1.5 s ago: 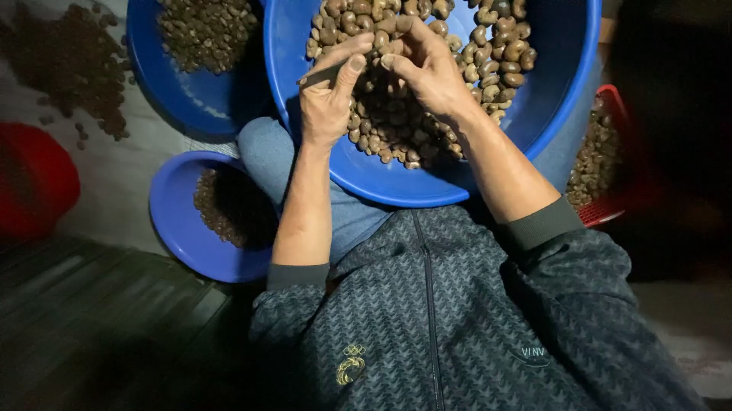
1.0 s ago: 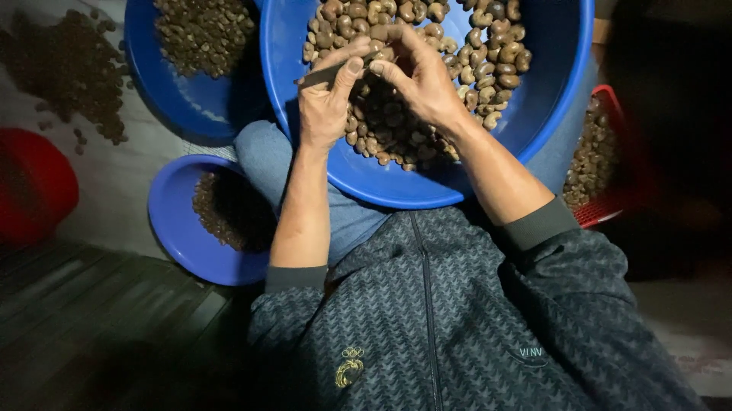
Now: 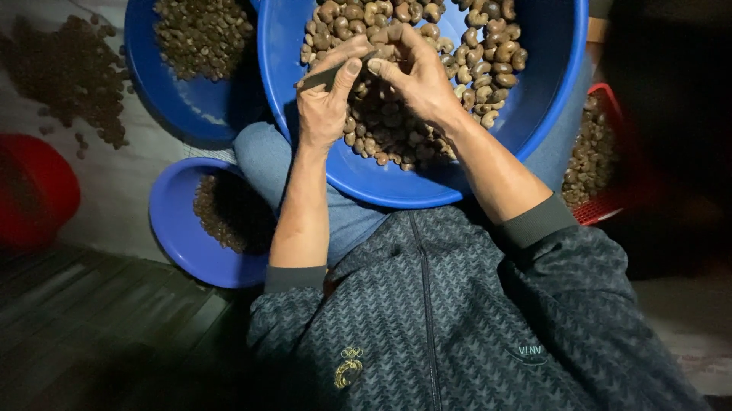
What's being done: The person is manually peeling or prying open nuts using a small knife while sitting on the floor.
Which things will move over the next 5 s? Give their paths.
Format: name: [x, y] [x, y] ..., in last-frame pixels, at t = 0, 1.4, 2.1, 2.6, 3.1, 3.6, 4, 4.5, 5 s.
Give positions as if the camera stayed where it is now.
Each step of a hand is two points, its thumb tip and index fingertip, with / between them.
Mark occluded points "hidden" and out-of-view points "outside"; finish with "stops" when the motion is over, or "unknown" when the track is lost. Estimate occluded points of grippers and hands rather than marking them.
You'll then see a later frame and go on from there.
small dark knife: [328, 75] [294, 61] [269, 68] [264, 67] [317, 73] [329, 78] [322, 77] stops
brown cashew nut: [376, 54] [650, 116] hidden hidden hidden hidden hidden hidden hidden
left hand: [361, 65]/[365, 52] [320, 48]/[318, 30] [290, 57]/[297, 27] [290, 54]/[295, 32] [344, 61]/[346, 44] [357, 70]/[360, 53] [353, 69]/[359, 55] [345, 65]/[349, 49] [344, 64]/[348, 50]
right hand: [374, 67]/[377, 42] [637, 119]/[655, 105] [420, 86]/[406, 63] [351, 80]/[338, 70] [371, 65]/[363, 47] [373, 58]/[365, 39] [372, 67]/[366, 38] [365, 79]/[369, 37] [371, 75]/[370, 36]

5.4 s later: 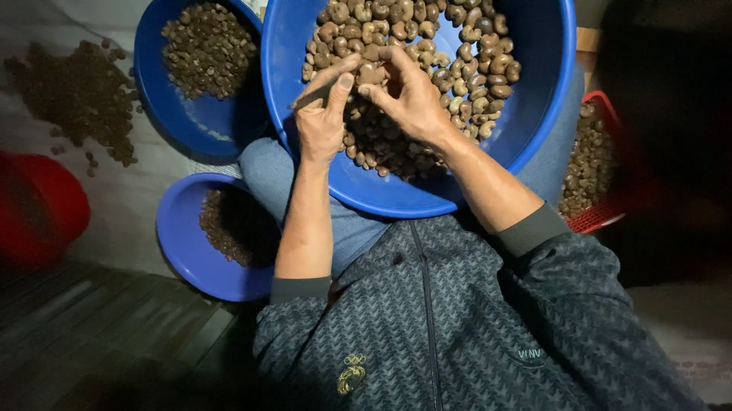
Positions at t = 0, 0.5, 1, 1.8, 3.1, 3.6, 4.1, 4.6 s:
small dark knife: [323, 91] [322, 94] [323, 92] [329, 93] [314, 86] [295, 90] [305, 90] [318, 92]
left hand: [351, 80]/[353, 64] [354, 83]/[357, 66] [351, 80]/[355, 68] [361, 84]/[364, 72] [335, 76]/[335, 59] [316, 76]/[317, 57] [331, 79]/[332, 63] [343, 80]/[348, 66]
right hand: [365, 91]/[375, 55] [366, 89]/[374, 74] [374, 72]/[366, 48] [371, 85]/[370, 53] [640, 84]/[644, 68] [385, 98]/[373, 86] [373, 84]/[384, 48] [364, 82]/[358, 45]

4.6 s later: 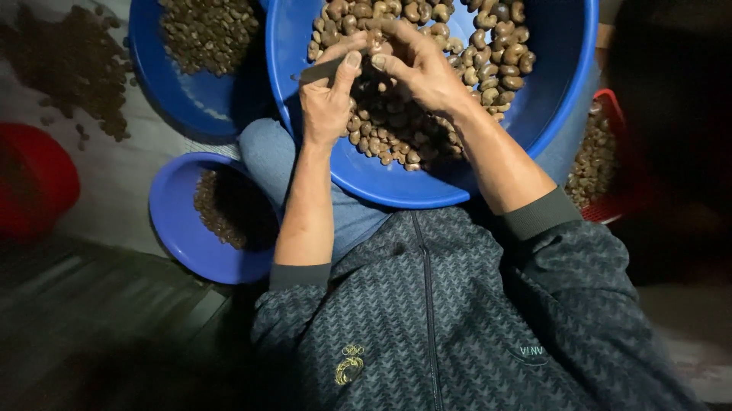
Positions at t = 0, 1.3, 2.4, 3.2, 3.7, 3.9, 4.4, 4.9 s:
left hand: [356, 58]/[362, 43] [367, 64]/[372, 49] stops
right hand: [376, 63]/[372, 22] [391, 51]/[375, 40] [385, 51]/[367, 33] [391, 65]/[371, 31] [383, 69]/[369, 35] [384, 66]/[371, 36] [378, 66]/[369, 37] [378, 66]/[368, 38]

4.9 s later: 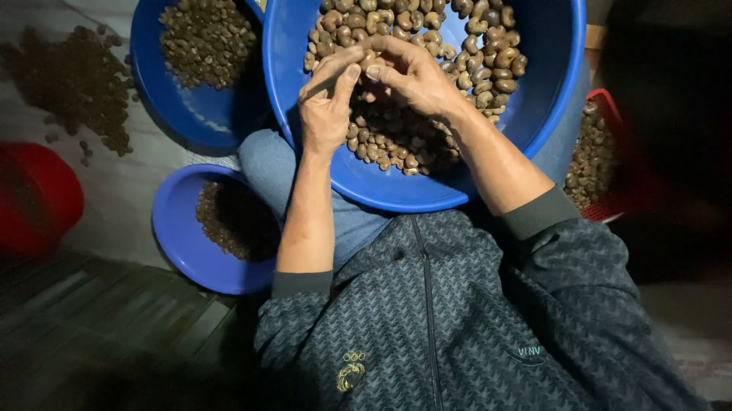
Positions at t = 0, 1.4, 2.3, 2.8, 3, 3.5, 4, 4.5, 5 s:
small dark knife: [328, 83] [307, 76] [315, 74] [329, 86] [328, 87] [327, 86] [332, 90] [327, 87] [325, 85]
left hand: [359, 71]/[361, 57] [330, 63]/[335, 51] [334, 66]/[336, 53] [360, 79]/[362, 63] [361, 80]/[365, 76] [360, 81]/[363, 68] [362, 83]/[365, 68] [359, 81]/[361, 64] [355, 75]/[357, 57]
right hand: [369, 74]/[359, 47] [608, 84]/[624, 63] [405, 101]/[387, 82] [377, 78]/[364, 58] [376, 75]/[370, 58] [371, 85]/[380, 71] [372, 85]/[381, 69] [372, 86]/[381, 73] [376, 78]/[378, 56]

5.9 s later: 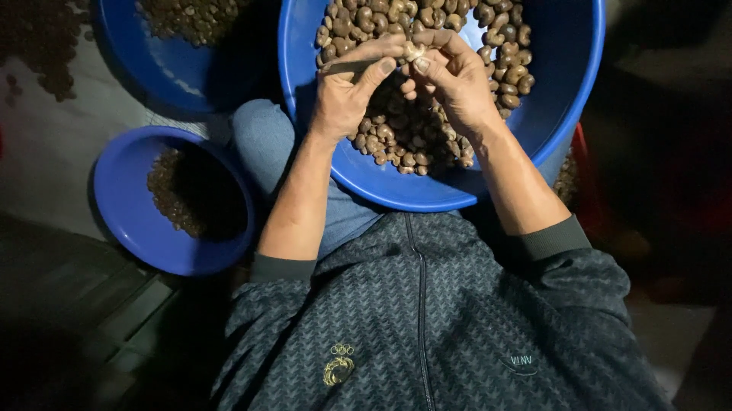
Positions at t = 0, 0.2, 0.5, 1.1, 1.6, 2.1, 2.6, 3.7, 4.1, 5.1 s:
brown cashew nut: [414, 53] [410, 57] [406, 60] [410, 59] [415, 61] [406, 66] hidden hidden hidden hidden
left hand: [394, 67]/[401, 52] [395, 65]/[400, 49] [390, 63]/[395, 44] [387, 61]/[393, 47] [398, 74]/[406, 60] [392, 67]/[397, 53] [376, 57]/[380, 45] [376, 59]/[379, 46] [381, 59]/[385, 44] [392, 68]/[400, 61]
right hand: [418, 64]/[416, 38] [415, 70]/[414, 40] [404, 75]/[408, 50] [405, 76]/[409, 58] [405, 75]/[407, 45] [403, 85]/[399, 46] [574, 79]/[572, 80] [429, 108]/[422, 76] [405, 82]/[409, 78] [411, 71]/[401, 40]

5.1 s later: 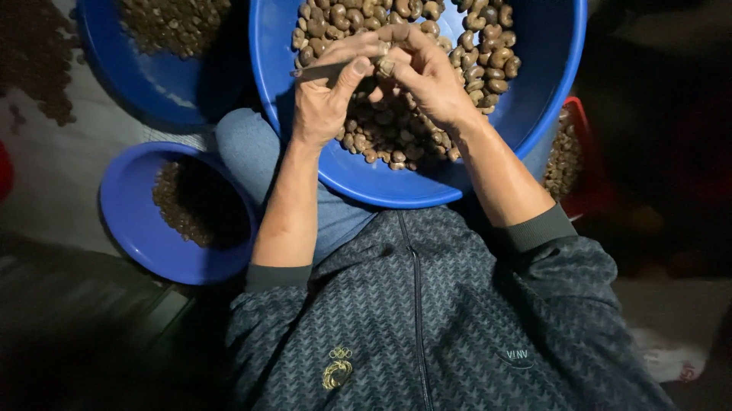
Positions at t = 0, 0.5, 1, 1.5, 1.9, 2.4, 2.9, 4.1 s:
left hand: [369, 66]/[378, 58] [365, 61]/[368, 44] [375, 75]/[380, 63] [363, 64]/[369, 49] [361, 59]/[368, 45] [363, 61]/[373, 48] [371, 64]/[377, 51] [376, 67]/[379, 51]
right hand: [392, 66]/[378, 35] [391, 76]/[380, 40] [399, 64]/[381, 38] [399, 72]/[383, 37] [386, 72]/[384, 37] [381, 76]/[388, 43] [386, 68]/[398, 42] [402, 54]/[390, 40]

